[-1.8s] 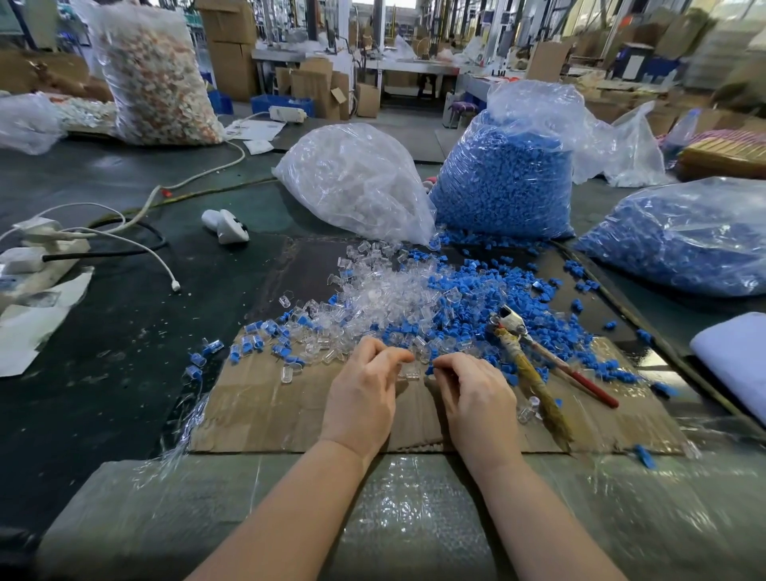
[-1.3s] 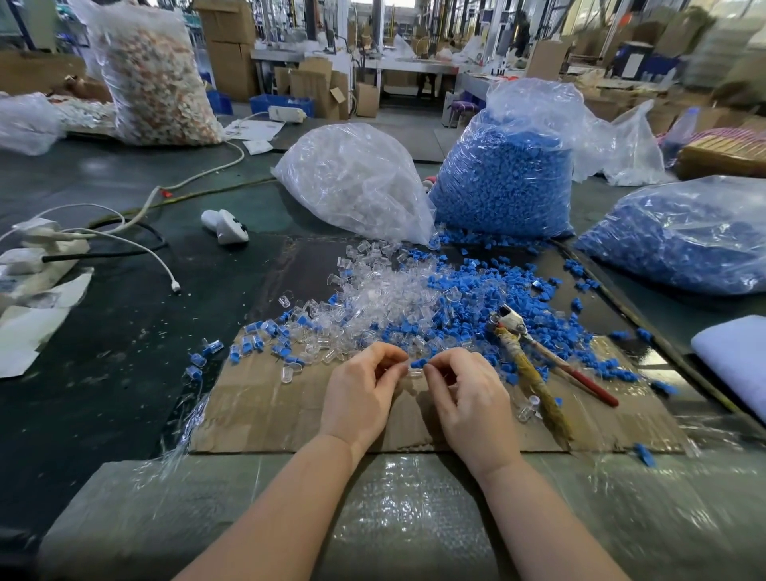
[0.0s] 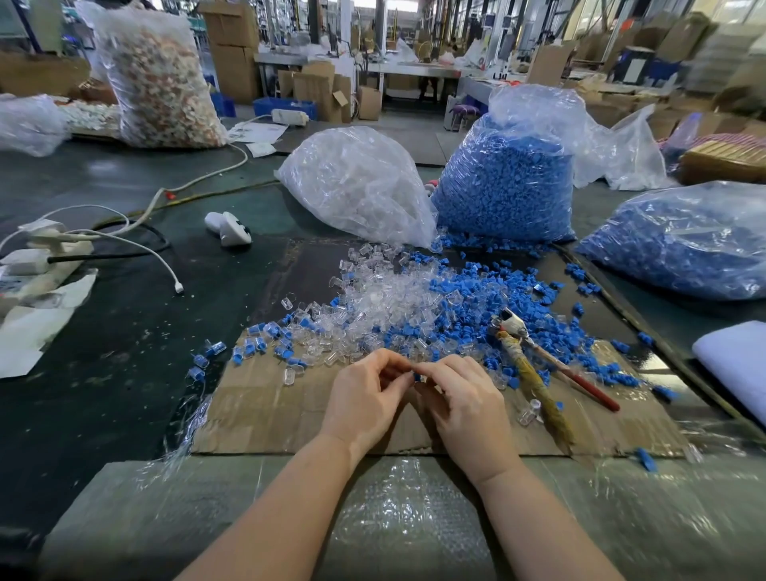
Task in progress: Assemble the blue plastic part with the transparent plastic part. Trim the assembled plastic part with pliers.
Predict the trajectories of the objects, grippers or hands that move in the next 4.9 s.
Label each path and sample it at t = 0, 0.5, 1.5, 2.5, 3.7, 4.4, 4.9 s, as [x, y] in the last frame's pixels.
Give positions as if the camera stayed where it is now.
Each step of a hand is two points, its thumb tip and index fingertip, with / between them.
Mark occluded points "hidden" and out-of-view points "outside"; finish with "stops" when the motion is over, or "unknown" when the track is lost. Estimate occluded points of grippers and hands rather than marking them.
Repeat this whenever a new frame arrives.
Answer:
pliers with red and taped yellow handles: [528, 353] [522, 353] [443, 369] [444, 371] [496, 351] [510, 346] [517, 350]
small blue plastic part: [416, 376] [415, 373] [392, 334] [397, 334] hidden hidden hidden
small transparent plastic part: [415, 371] [411, 369] [389, 333] [394, 333] hidden hidden hidden
left hand: [412, 375]/[418, 370] [409, 370]/[413, 365] [385, 336]/[388, 333] [390, 340]/[393, 338] [245, 324]/[251, 313] [428, 373]/[429, 345] [417, 372]/[420, 344]
right hand: [410, 386]/[414, 369] [517, 370]/[548, 363] [444, 385]/[449, 391] [446, 397]/[446, 395] [487, 368]/[501, 332] [482, 351]/[502, 318] [427, 343]/[438, 343]

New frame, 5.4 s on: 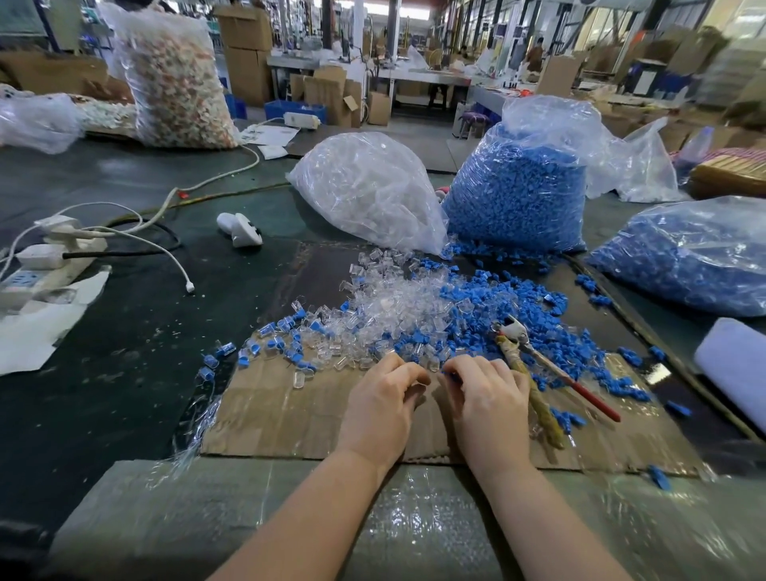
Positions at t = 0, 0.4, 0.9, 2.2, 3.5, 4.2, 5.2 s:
pliers with red and taped yellow handles: [529, 361] [529, 361] [529, 361] [529, 361] [527, 364] [439, 367] [437, 372]
small blue plastic part: [440, 373] [440, 376] [435, 373] [427, 384] [420, 369] [388, 331] [389, 334]
small transparent plastic part: hidden [422, 381] [421, 375] [426, 377] [417, 364] [385, 328] [386, 331]
left hand: [426, 382]/[430, 370] [420, 378]/[425, 369] [421, 380]/[424, 371] [418, 375]/[430, 374] [418, 364]/[419, 360] [382, 329]/[383, 328] [385, 336]/[385, 334]
right hand: [444, 378]/[449, 377] [447, 382]/[443, 374] [445, 380]/[447, 386] [425, 389]/[435, 391] [521, 368]/[556, 369] [439, 402]/[438, 396] [438, 406]/[437, 399]

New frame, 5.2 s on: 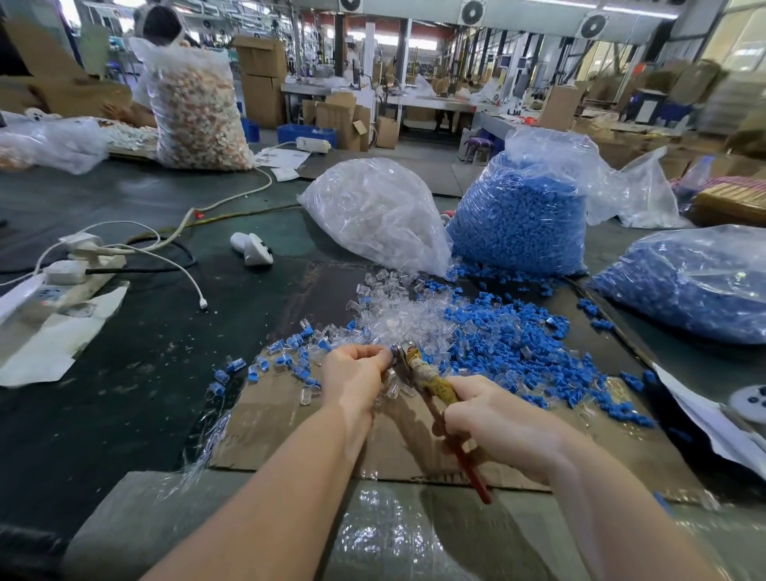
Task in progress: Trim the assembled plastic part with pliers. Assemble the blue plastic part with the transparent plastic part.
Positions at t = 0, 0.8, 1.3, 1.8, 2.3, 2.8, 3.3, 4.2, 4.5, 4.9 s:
pliers with red and taped yellow handles: [439, 392] [453, 382] [505, 381] [529, 388] [525, 376] [546, 391] stops
left hand: [390, 355]/[390, 354] [348, 341]/[350, 341] [286, 343]/[287, 327] [434, 392]/[439, 375] [432, 395]/[435, 354] [430, 392]/[440, 363] [435, 393]/[429, 367] [438, 395]/[437, 374] [456, 403]/[459, 378] [450, 396]/[453, 391]
right hand: [441, 425]/[439, 418] [450, 414]/[429, 388] [502, 401]/[513, 356] [508, 389]/[546, 358] [497, 388]/[522, 357] [485, 360]/[471, 344] [474, 360]/[465, 356] [470, 357]/[467, 350] [468, 373]/[467, 356] [473, 385]/[457, 368]

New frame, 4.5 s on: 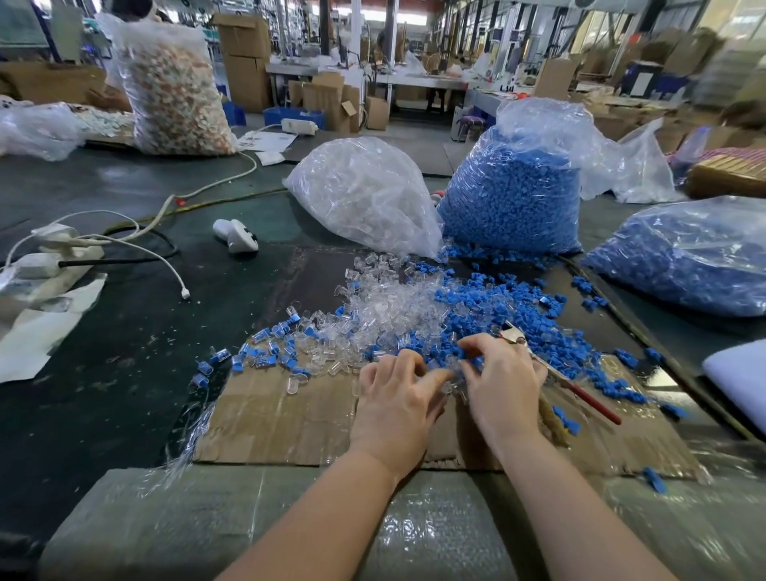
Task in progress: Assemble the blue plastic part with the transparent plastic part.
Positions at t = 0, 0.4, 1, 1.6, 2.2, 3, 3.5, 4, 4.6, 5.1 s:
pliers with red and taped yellow handles: [536, 362] [536, 362] [536, 362] [536, 362] [536, 362] [536, 362] [536, 362] [536, 362] [536, 362] [518, 363]
small blue plastic part: hidden hidden [448, 377] [429, 380] [422, 386] [423, 388] [421, 389] [423, 392] [422, 387] [419, 380]
small transparent plastic part: hidden hidden [410, 388] [413, 376] [413, 381] [418, 384] [417, 384] [422, 382] [420, 381] [416, 373]
left hand: [447, 387]/[451, 361] [441, 380]/[444, 375] [408, 383]/[417, 376] [409, 377]/[417, 382] [411, 377]/[422, 378] [412, 378]/[423, 379] [410, 379]/[421, 379] [418, 384]/[422, 383] [418, 382]/[422, 378] [415, 376]/[419, 372]
right hand: [460, 355]/[459, 338] [465, 368]/[449, 351] [458, 386]/[448, 372] [436, 387]/[441, 391] [428, 393]/[439, 402] [426, 397]/[438, 404] [423, 398]/[433, 405] [422, 399]/[428, 388] [474, 353]/[499, 336] [515, 366]/[546, 373]

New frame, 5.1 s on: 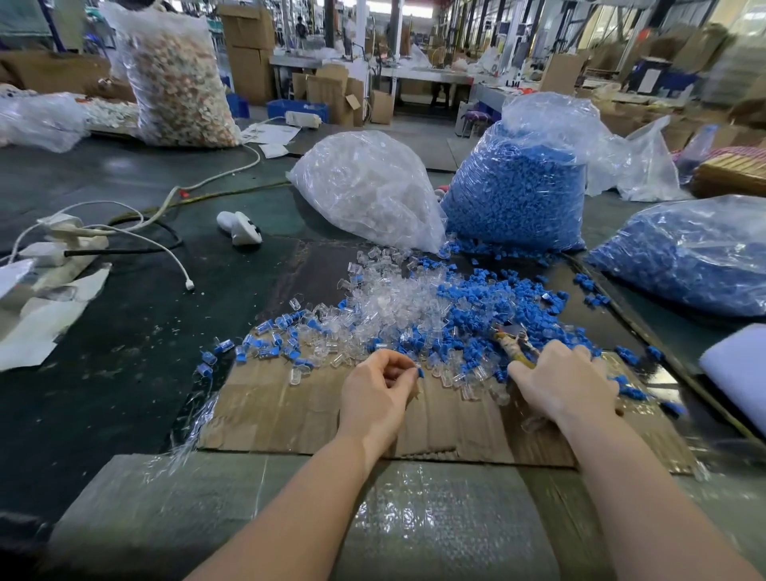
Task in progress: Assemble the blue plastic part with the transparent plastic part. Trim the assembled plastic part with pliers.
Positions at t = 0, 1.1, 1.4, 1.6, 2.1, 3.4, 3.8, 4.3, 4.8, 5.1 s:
pliers with red and taped yellow handles: [518, 357] [455, 384] [456, 386] [457, 387] [458, 388] [519, 343] [539, 364] stops
small blue plastic part: [420, 373] [405, 347] [405, 347] [405, 348] [402, 345] hidden hidden hidden hidden hidden
small transparent plastic part: [416, 367] [403, 344] [403, 344] [403, 345] [401, 341] hidden hidden hidden hidden hidden
left hand: [415, 369]/[420, 365] [398, 343]/[401, 343] [396, 347]/[399, 345] [396, 348]/[402, 347] [395, 340]/[399, 339] [416, 367]/[418, 352] [412, 369]/[413, 346] [406, 373]/[411, 341] [409, 370]/[416, 354] [421, 371]/[424, 363]
right hand: [515, 361]/[545, 369] [452, 405]/[446, 407] [451, 407]/[453, 409] [450, 404]/[457, 411] [440, 412]/[436, 412] [493, 345]/[508, 326] [478, 343]/[477, 340] [442, 366]/[442, 363] [448, 378]/[440, 368] [438, 374]/[444, 380]

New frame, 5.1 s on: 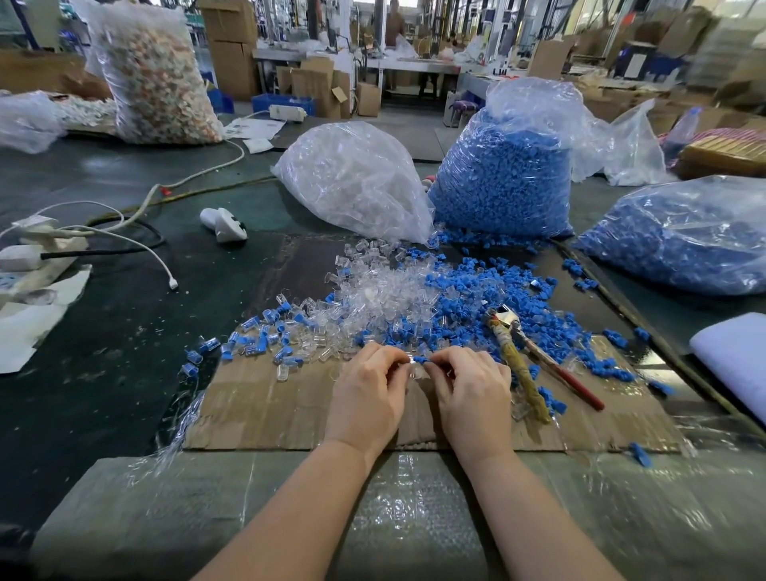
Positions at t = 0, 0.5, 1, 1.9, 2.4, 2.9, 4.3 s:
pliers with red and taped yellow handles: [521, 347] [521, 347] [521, 347] [521, 347] [521, 347] [516, 349] [429, 363]
small blue plastic part: [419, 359] [415, 358] [410, 365] [410, 370] [410, 370] [408, 368] [386, 326]
small transparent plastic part: [409, 359] [400, 357] [403, 363] [409, 362] [407, 364] [406, 362] [384, 324]
left hand: [409, 361]/[413, 353] [394, 359]/[397, 349] [401, 360]/[408, 359] [403, 363]/[413, 357] [408, 365]/[414, 361] [406, 365]/[412, 360] [377, 328]/[381, 324]
right hand: [427, 363]/[433, 369] [421, 367]/[429, 375] [414, 371]/[424, 380] [407, 377]/[410, 361] [430, 361]/[435, 346] [508, 371]/[542, 364] [442, 392]/[438, 386]

